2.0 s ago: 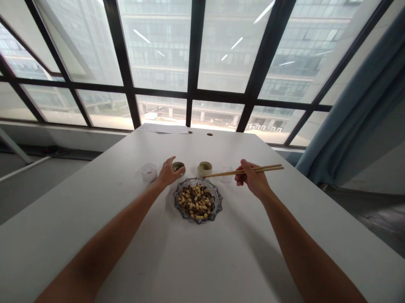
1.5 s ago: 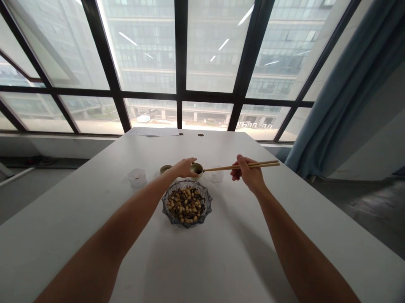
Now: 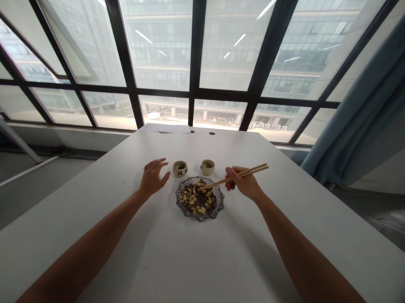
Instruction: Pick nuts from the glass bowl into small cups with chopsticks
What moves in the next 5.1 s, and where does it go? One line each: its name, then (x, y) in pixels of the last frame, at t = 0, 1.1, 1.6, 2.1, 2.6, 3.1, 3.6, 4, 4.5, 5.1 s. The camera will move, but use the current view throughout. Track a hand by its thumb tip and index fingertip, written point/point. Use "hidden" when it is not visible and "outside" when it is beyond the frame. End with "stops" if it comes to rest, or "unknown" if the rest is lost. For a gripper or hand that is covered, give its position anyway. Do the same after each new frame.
pair of wooden chopsticks: (235, 178) (235, 177) (237, 175) (238, 175) (238, 179) (240, 178) (240, 173) (218, 166) (225, 175) (232, 188)
small translucent plastic cup: hidden (153, 169) (161, 170) (151, 168) (149, 171) stops
left hand: (170, 173)/(169, 165) (159, 172)/(147, 160) (164, 175)/(159, 159) (158, 172)/(146, 159) (173, 172)/(168, 158) (186, 174)/(176, 158) (188, 175)/(183, 160) (188, 176)/(184, 161) (188, 175)/(181, 160) (187, 173)/(178, 160)
right hand: (223, 169)/(225, 180) (228, 168)/(228, 180) (234, 164)/(232, 175) (235, 164)/(233, 175) (229, 169)/(230, 180) (232, 167)/(231, 179) (237, 160)/(230, 170) (212, 156)/(211, 168) (212, 167)/(218, 181) (215, 182)/(227, 195)

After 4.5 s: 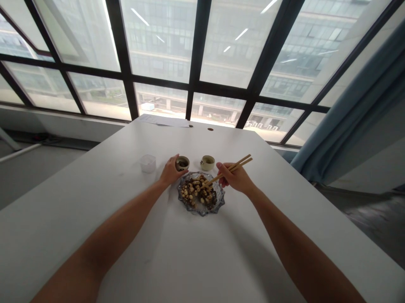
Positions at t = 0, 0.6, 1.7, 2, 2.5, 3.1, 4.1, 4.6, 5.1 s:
pair of wooden chopsticks: (228, 172) (236, 184) (242, 172) (233, 176) (233, 179) (252, 175) (248, 171) (234, 180) (229, 182)
left hand: (187, 170)/(180, 154) (186, 168)/(177, 154) (186, 168)/(178, 154) (186, 169)/(178, 156) (185, 171)/(180, 157) (210, 167)/(206, 153) (208, 169)/(210, 155) (189, 163)/(192, 157) (159, 164)/(151, 153)
right hand: (216, 163)/(219, 177) (219, 178)/(230, 191) (242, 157)/(237, 170) (240, 163)/(236, 174) (241, 168)/(235, 178) (260, 167)/(247, 172) (248, 161)/(238, 171) (221, 173)/(224, 184) (217, 176)/(222, 186)

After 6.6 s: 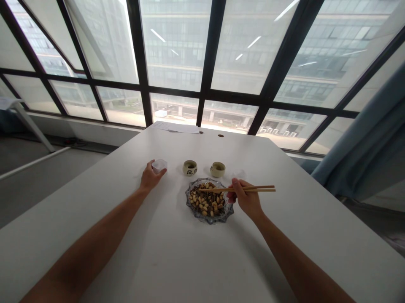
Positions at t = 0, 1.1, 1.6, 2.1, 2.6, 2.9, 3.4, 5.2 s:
pair of wooden chopsticks: (237, 189) (245, 184) (246, 183) (238, 172) (244, 183) (233, 189) (247, 183) (249, 198)
left hand: (165, 169)/(154, 160) (173, 168)/(163, 154) (193, 174)/(188, 161) (192, 177)/(188, 162) (193, 176)/(188, 161) (193, 175)/(187, 161) (193, 174)/(186, 161) (164, 171)/(155, 164)
right hand: (234, 179)/(230, 189) (248, 173)/(243, 182) (250, 172)/(244, 181) (241, 161)/(234, 171) (236, 168)/(236, 185) (225, 179)/(227, 192) (243, 172)/(238, 184) (247, 186)/(238, 194)

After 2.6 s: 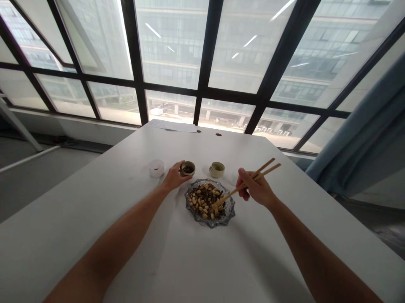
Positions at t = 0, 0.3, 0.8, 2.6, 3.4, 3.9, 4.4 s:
pair of wooden chopsticks: (246, 184) (234, 190) (248, 184) (250, 200) (256, 190) (205, 169) (237, 192)
small translucent plastic cup: (156, 169) (156, 169) (156, 169) (156, 168) (164, 171) (169, 174) (163, 170)
left hand: (191, 176)/(186, 161) (191, 175)/(185, 161) (191, 174)/(183, 161) (161, 172)/(152, 164) (168, 176)/(161, 164) (172, 180)/(168, 166) (167, 174)/(159, 165)
right hand: (238, 169)/(237, 186) (226, 181)/(228, 193) (245, 172)/(238, 185) (248, 187)/(239, 195) (260, 177)/(247, 185) (203, 160)/(199, 171) (229, 182)/(227, 194)

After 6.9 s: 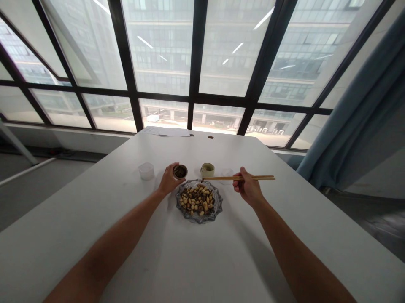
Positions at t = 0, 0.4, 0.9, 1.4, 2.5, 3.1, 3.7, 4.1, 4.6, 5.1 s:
pair of wooden chopsticks: (239, 178) (240, 178) (217, 170) (218, 190) (225, 196) (233, 183) (245, 182) (272, 175) (264, 174) (255, 179)
left hand: (184, 179)/(179, 164) (186, 179)/(179, 164) (187, 180)/(181, 165) (187, 180)/(181, 165) (187, 178)/(179, 164) (186, 177)/(177, 164) (203, 171)/(199, 159) (227, 181)/(228, 165) (226, 182)/(233, 163) (213, 172)/(214, 162)
right hand: (241, 164)/(236, 177) (244, 164)/(235, 175) (213, 160)/(209, 171) (209, 179)/(212, 192) (212, 190)/(218, 202) (234, 171)/(235, 181) (245, 168)/(243, 181) (277, 161)/(269, 173) (263, 164)/(256, 173) (248, 165)/(243, 180)

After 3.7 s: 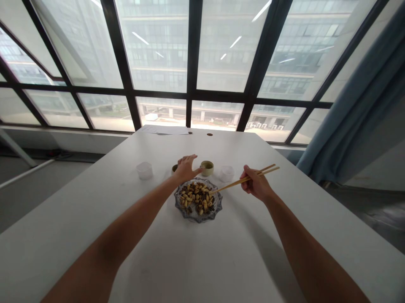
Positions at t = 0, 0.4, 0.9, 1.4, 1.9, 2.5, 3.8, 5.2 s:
pair of wooden chopsticks: (244, 179) (272, 171) (263, 170) (254, 176) (233, 182) (234, 182) (235, 186) (228, 208)
small translucent plastic cup: (144, 171) (144, 171) (144, 171) (144, 171) (144, 171) (144, 171) (153, 169) (163, 173)
left hand: (202, 169)/(197, 157) (226, 179)/(227, 162) (226, 179)/(233, 160) (212, 170)/(213, 159) (173, 178)/(174, 172) (167, 176)/(167, 169) (157, 174)/(147, 163) (166, 179)/(159, 167)
right hand: (245, 165)/(242, 178) (277, 157)/(268, 169) (263, 160)/(256, 170) (247, 162)/(243, 177) (226, 172)/(225, 183) (225, 174)/(225, 184) (236, 172)/(234, 184) (221, 205)/(218, 204)

